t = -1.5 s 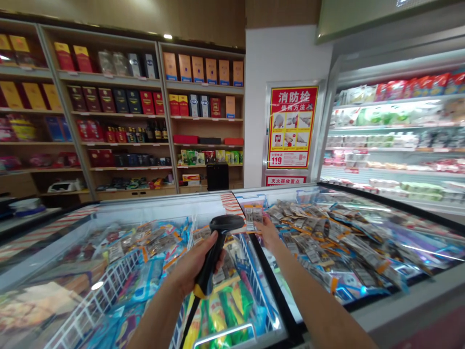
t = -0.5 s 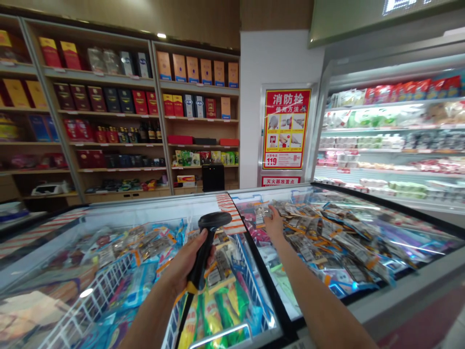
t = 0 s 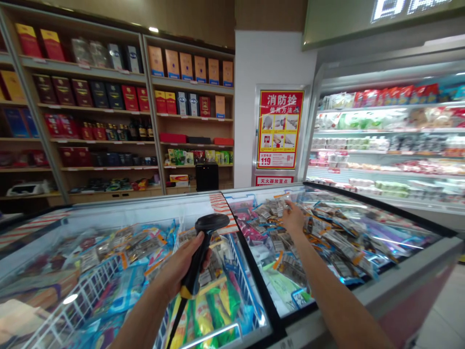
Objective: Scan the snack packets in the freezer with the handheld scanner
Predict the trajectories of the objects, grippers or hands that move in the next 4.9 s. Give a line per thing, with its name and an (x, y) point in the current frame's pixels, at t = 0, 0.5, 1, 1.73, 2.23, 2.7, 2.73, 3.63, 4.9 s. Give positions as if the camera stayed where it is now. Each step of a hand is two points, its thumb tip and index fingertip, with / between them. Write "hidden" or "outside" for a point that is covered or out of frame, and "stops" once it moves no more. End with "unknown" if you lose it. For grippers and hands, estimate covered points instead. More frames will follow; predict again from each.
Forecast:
black and yellow handheld barcode scanner: (202, 244) (197, 243) (185, 241) (194, 243) (200, 246) (202, 246) (202, 246) (203, 248) (186, 244)
clear snack packet with orange edge: (282, 207) (294, 212) hidden hidden hidden hidden hidden hidden hidden
clear snack packet with orange edge: hidden hidden (209, 234) (235, 217) (244, 218) (244, 218) (244, 217) (299, 208) hidden
left hand: (206, 234)/(209, 248) (200, 232)/(204, 243) (188, 228)/(194, 241) (196, 230)/(200, 245) (201, 233)/(207, 246) (203, 235)/(208, 249) (203, 235)/(208, 249) (206, 237)/(209, 247) (189, 228)/(193, 244)
right hand: (286, 210)/(285, 202) (292, 211)/(294, 206) (220, 222)/(223, 225) (238, 223)/(237, 218) (249, 225)/(250, 220) (249, 225)/(250, 219) (250, 224)/(251, 219) (307, 212)/(304, 208) (208, 238)/(216, 234)

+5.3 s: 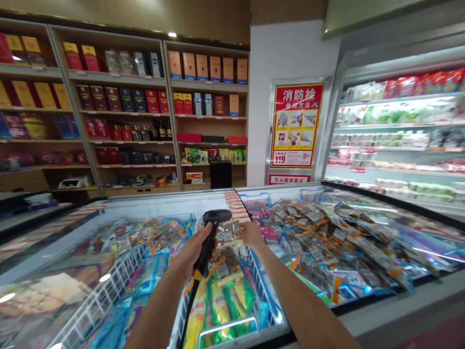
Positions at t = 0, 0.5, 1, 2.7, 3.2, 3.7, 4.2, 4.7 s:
black and yellow handheld barcode scanner: (209, 238) (213, 242) (212, 242) (226, 243) (225, 242) (226, 242) (227, 243) (222, 238)
clear snack packet with orange edge: (230, 231) (243, 237) (261, 221) hidden (266, 217) (302, 206) (315, 208) (307, 207)
left hand: (214, 223)/(218, 238) (215, 225)/(219, 241) (213, 225)/(220, 239) (228, 231)/(234, 240) (227, 231)/(231, 245) (230, 231)/(233, 243) (230, 233)/(231, 244) (226, 232)/(230, 237)
right hand: (240, 233)/(237, 231) (244, 236)/(249, 238) (263, 220)/(264, 220) unknown

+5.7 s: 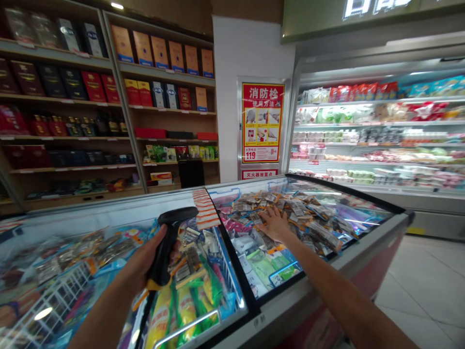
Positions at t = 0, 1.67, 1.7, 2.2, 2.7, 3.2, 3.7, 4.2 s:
black and yellow handheld barcode scanner: (169, 240) (163, 254) (163, 254) (165, 254) (163, 252) (165, 255) (161, 254) (150, 252)
clear snack packet with orange edge: hidden (220, 217) (220, 217) (220, 217) (225, 216) (249, 207) (254, 214) (239, 212)
left hand: (168, 230)/(177, 238) (164, 240)/(173, 251) (164, 240)/(173, 252) (167, 241)/(174, 255) (165, 240)/(172, 252) (168, 241)/(173, 252) (164, 240)/(172, 249) (149, 238)/(160, 246)
right hand: (256, 224)/(259, 214) (222, 222)/(220, 218) (222, 222)/(220, 218) (222, 223)/(221, 218) (227, 219)/(226, 216) (251, 212)/(254, 200) (256, 218)/(258, 210) (240, 219)/(242, 211)

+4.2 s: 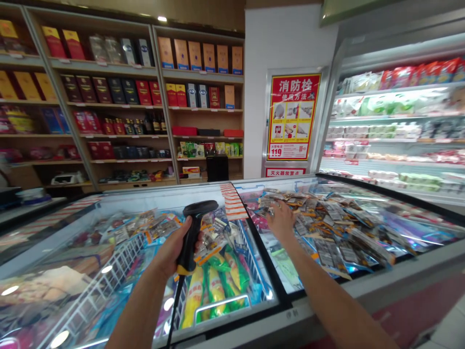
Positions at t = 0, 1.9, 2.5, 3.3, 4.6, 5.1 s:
black and yellow handheld barcode scanner: (193, 231) (203, 235) (204, 234) (204, 232) (196, 234) (192, 233)
clear snack packet with orange edge: hidden (251, 205) (252, 207) (258, 204) (267, 201) hidden
left hand: (193, 219)/(201, 227) (203, 221)/(208, 236) (205, 223)/(213, 232) (206, 222)/(212, 234) (198, 222)/(204, 232) (194, 220)/(199, 232)
right hand: (269, 214)/(270, 206) (252, 212)/(250, 205) (252, 212)/(251, 207) (261, 210)/(258, 204) (278, 211)/(279, 206) (214, 228)/(222, 228)

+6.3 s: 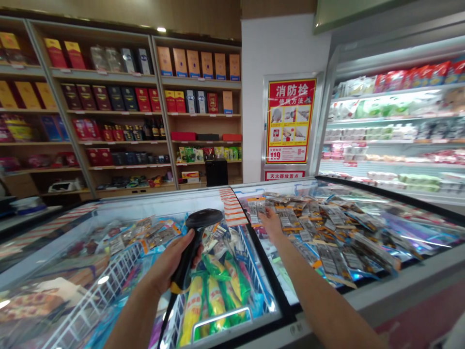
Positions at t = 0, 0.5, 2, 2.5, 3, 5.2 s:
black and yellow handheld barcode scanner: (194, 242) (202, 245) (197, 244) (183, 255) (143, 278) (206, 229)
clear snack packet with orange edge: (257, 210) (255, 212) (253, 211) (281, 212) (276, 220) hidden
left hand: (198, 231)/(202, 239) (206, 235)/(208, 250) (197, 230)/(205, 239) (181, 238)/(191, 252) (140, 259)/(155, 270) (207, 218)/(214, 228)
right hand: (259, 213)/(259, 208) (257, 215)/(258, 209) (256, 216)/(257, 209) (284, 210)/(286, 214) (278, 212)/(278, 204) (220, 230)/(219, 220)

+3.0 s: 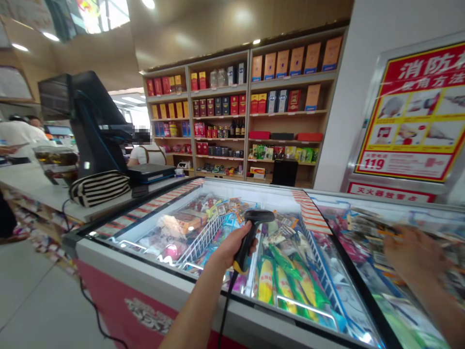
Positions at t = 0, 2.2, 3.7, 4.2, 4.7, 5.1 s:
black and yellow handheld barcode scanner: (250, 236) (297, 219) (290, 221) (298, 227) stops
left hand: (249, 222)/(256, 234) (298, 210)/(304, 221) (294, 211)/(297, 221) (304, 218)/(302, 233) stops
right hand: (385, 234)/(386, 224) (300, 227)/(298, 217) (339, 224)/(337, 219) unknown

